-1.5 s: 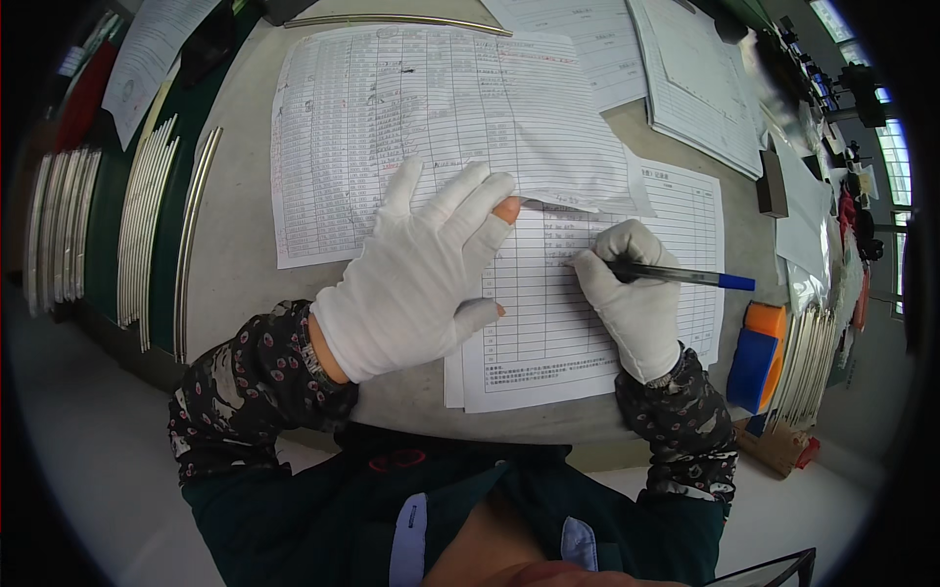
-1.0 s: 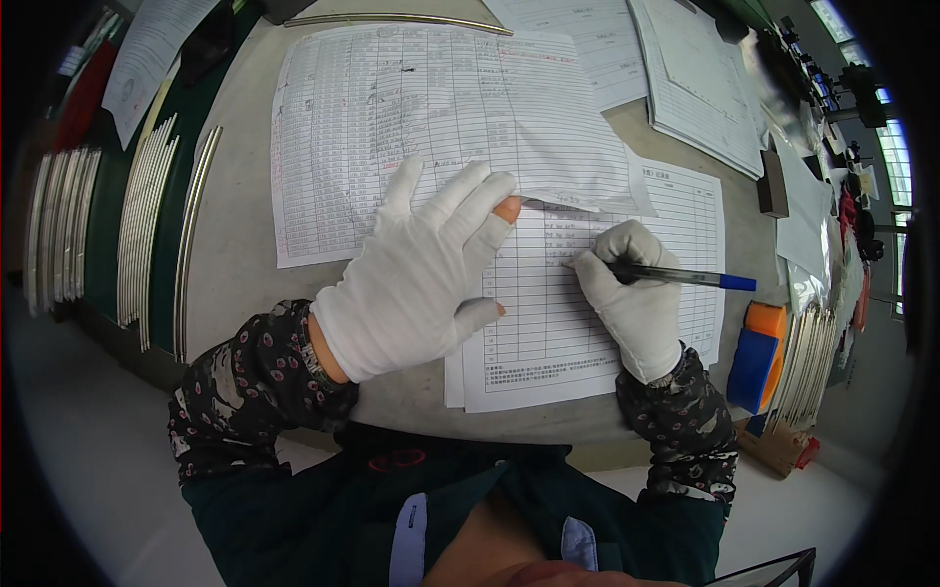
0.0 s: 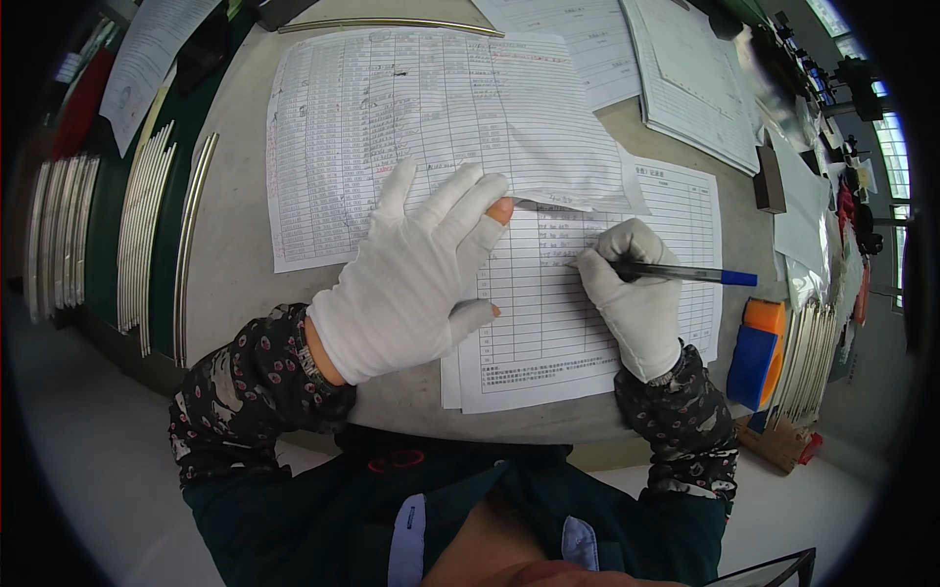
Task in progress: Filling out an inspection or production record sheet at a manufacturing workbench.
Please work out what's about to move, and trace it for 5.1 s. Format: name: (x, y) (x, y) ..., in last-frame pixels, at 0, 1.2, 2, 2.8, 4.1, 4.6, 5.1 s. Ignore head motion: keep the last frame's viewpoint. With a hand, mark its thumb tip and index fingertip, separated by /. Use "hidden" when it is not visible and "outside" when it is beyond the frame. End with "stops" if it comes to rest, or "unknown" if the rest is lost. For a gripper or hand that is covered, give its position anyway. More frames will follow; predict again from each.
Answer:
ballpoint pen with blue cap: (664, 270) (668, 270) (671, 262) (691, 275) stops
right hand: (582, 255)/(604, 268) (587, 256)/(607, 268) (592, 257)/(616, 268) (620, 263)/(642, 273) (604, 262)/(629, 275) stops

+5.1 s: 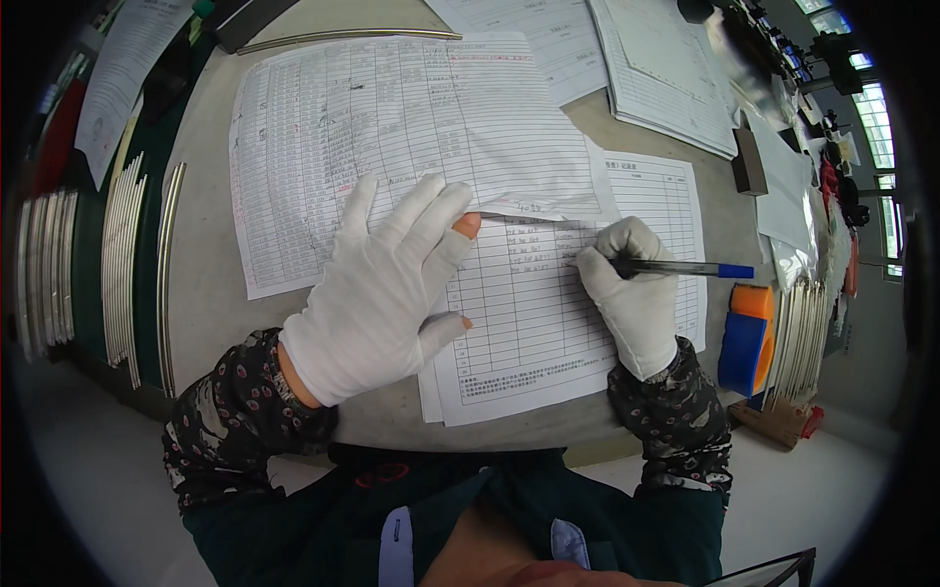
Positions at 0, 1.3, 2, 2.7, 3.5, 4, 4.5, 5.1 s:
ballpoint pen with blue cap: (662, 266) (671, 262) (674, 261) (681, 255) (679, 271) (675, 258) stops
right hand: (582, 256)/(606, 267) (589, 252)/(610, 264) (592, 253)/(613, 266) (611, 251)/(627, 262) (595, 262)/(620, 275) stops

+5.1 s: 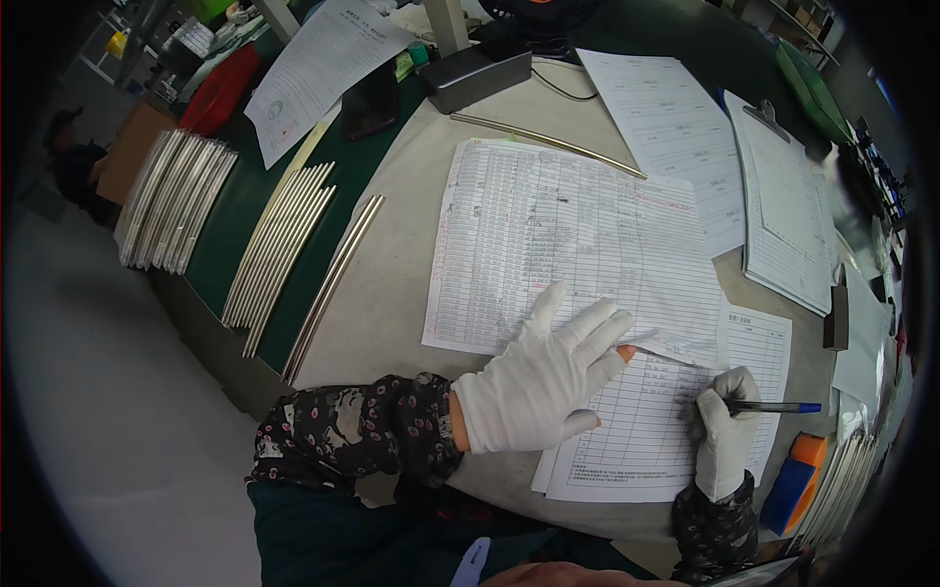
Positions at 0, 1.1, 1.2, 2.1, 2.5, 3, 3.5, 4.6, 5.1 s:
ballpoint pen with blue cap: (758, 406) (756, 407) (757, 407) (755, 408) (755, 407) (756, 405) (759, 407) (801, 440) (802, 438)
left hand: (593, 424)/(616, 358) (592, 424)/(616, 357) (592, 424)/(617, 356) (588, 424)/(619, 353) (588, 424)/(618, 354) (592, 421)/(615, 356) (591, 419)/(618, 352) (578, 414)/(633, 327) (579, 404)/(626, 316)
right hand: (702, 394)/(716, 404) (701, 396)/(716, 406) (700, 396)/(715, 407) (697, 399)/(714, 409) (697, 398)/(715, 409) (700, 395)/(716, 405) (702, 397)/(717, 407) (772, 401)/(779, 416) (775, 401)/(777, 410)

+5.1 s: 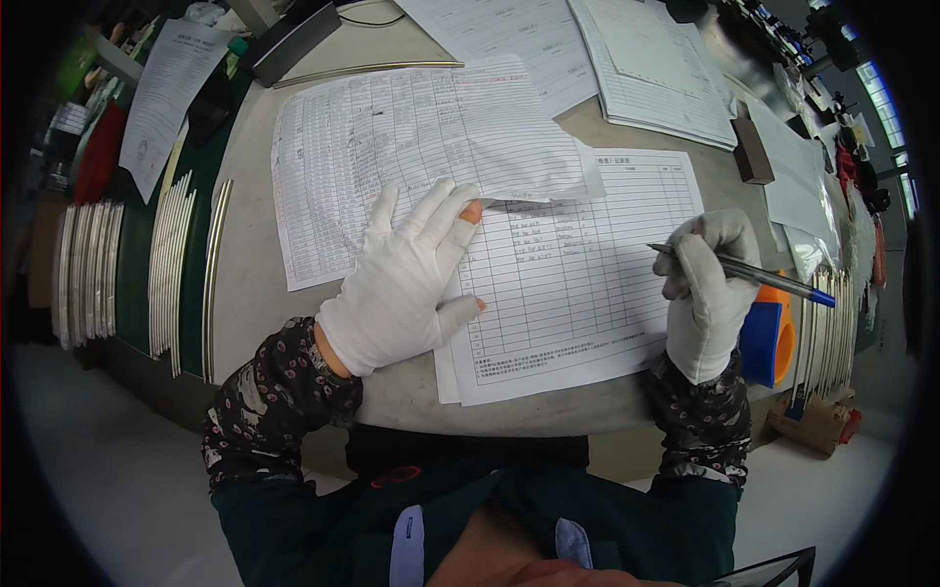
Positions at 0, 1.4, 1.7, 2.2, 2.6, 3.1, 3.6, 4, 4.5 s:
ballpoint pen with blue cap: (743, 269) (728, 258) (735, 263) (727, 267) (718, 256) stops
left hand: (471, 308)/(478, 200) (478, 318)/(482, 218) (474, 311)/(482, 206) (473, 313)/(476, 219) (478, 320)/(475, 241) (485, 326)/(480, 252) stops
right hand: (688, 235)/(697, 246) (673, 224)/(686, 241) (678, 224)/(685, 237) (672, 234)/(684, 249) (664, 227)/(673, 238) (660, 233)/(674, 245) stops

